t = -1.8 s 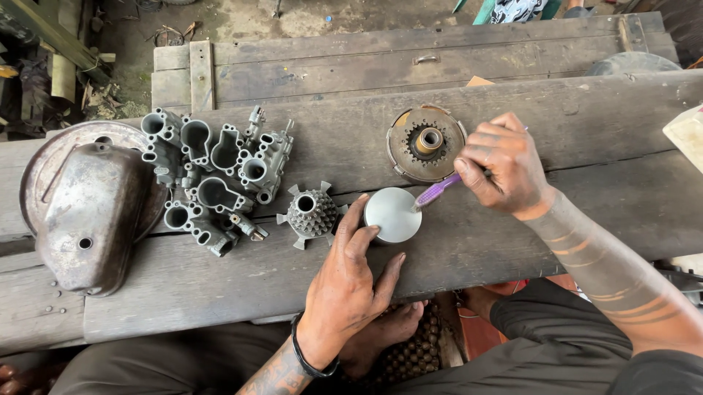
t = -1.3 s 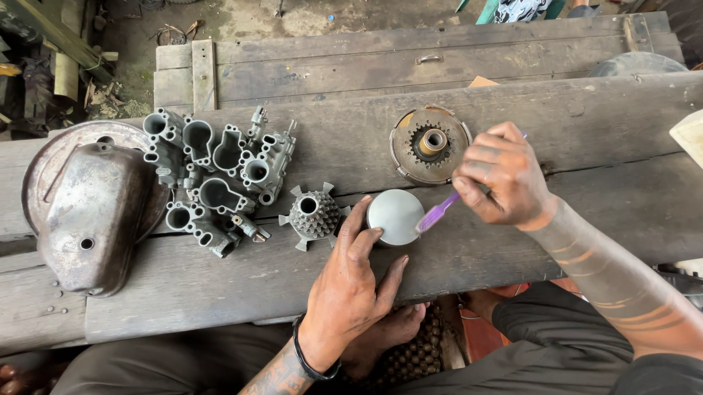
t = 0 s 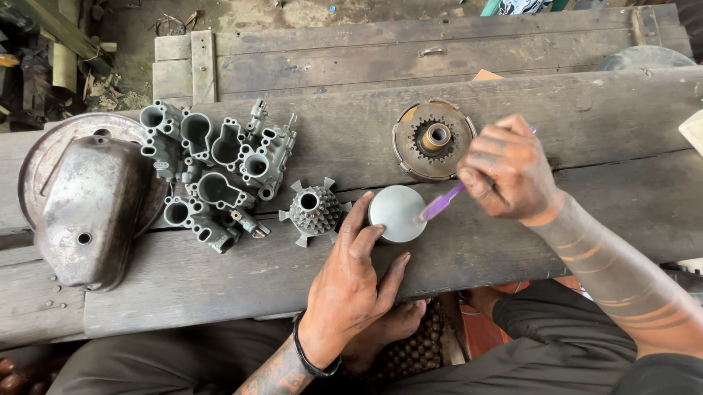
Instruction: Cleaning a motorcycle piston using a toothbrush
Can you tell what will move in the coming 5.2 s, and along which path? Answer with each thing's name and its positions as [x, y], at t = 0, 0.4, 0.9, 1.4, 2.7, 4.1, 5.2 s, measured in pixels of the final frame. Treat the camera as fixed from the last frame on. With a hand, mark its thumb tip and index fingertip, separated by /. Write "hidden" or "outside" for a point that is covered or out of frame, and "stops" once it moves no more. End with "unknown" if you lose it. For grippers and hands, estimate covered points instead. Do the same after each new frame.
purple toothbrush: [445, 201] [444, 218] [451, 208] [449, 213] [440, 192] [453, 220] [464, 188]
silver motorcycle piston: [398, 214] [398, 215] [399, 216] [401, 216] [395, 215] [402, 234] [419, 220]
left hand: [405, 259]/[378, 226] [406, 260]/[379, 226] [406, 260]/[379, 228] [407, 260]/[381, 229] [401, 258]/[376, 227] [386, 249]/[392, 196] [427, 261]/[411, 177]
right hand: [458, 169]/[464, 179] [458, 182]/[462, 187] [465, 173]/[470, 179] [466, 174]/[467, 178] [458, 164]/[461, 173] [465, 198]/[480, 189] [482, 163]/[487, 170]

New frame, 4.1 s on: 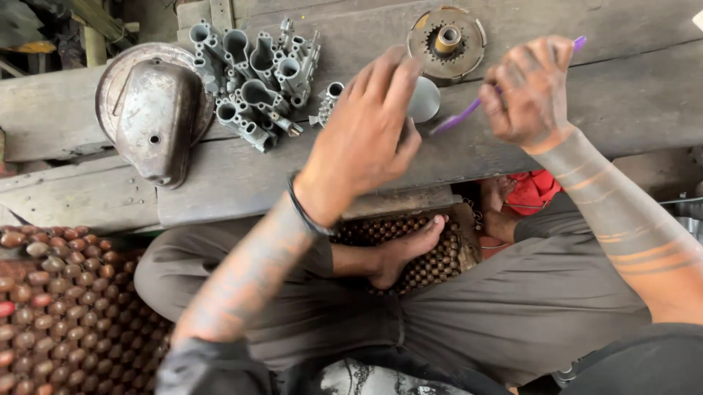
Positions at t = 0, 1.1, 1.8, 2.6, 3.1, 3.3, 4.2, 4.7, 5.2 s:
purple toothbrush: [466, 112] [475, 77] [483, 97] [480, 82] [482, 102] [485, 109] [482, 91] [476, 100] [478, 106]
silver motorcycle piston: [423, 100] [436, 99] [438, 102] [441, 103] [440, 105] [441, 106] [442, 101] stops
left hand: [408, 122]/[415, 58] [443, 137]/[429, 67] [442, 139]/[434, 71] [443, 140]/[435, 71] [442, 145]/[434, 73] [443, 145]/[432, 74] [446, 138]/[431, 77] [447, 135]/[431, 76] [451, 138]/[429, 70]
right hand: [476, 86]/[489, 81] [491, 46]/[495, 63] [501, 54]/[503, 72] [494, 44]/[501, 69] [492, 51]/[497, 77] [494, 66]/[495, 83] [490, 47]/[493, 71] [490, 55]/[490, 78] [491, 56]/[489, 80]

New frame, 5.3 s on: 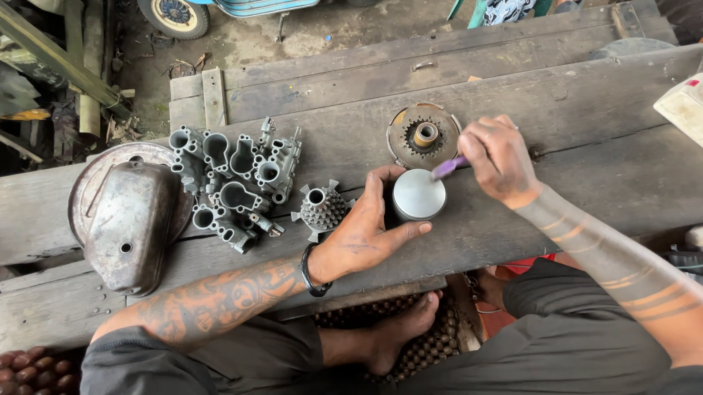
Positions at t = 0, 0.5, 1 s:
purple toothbrush: [451, 166] [453, 186] [453, 189]

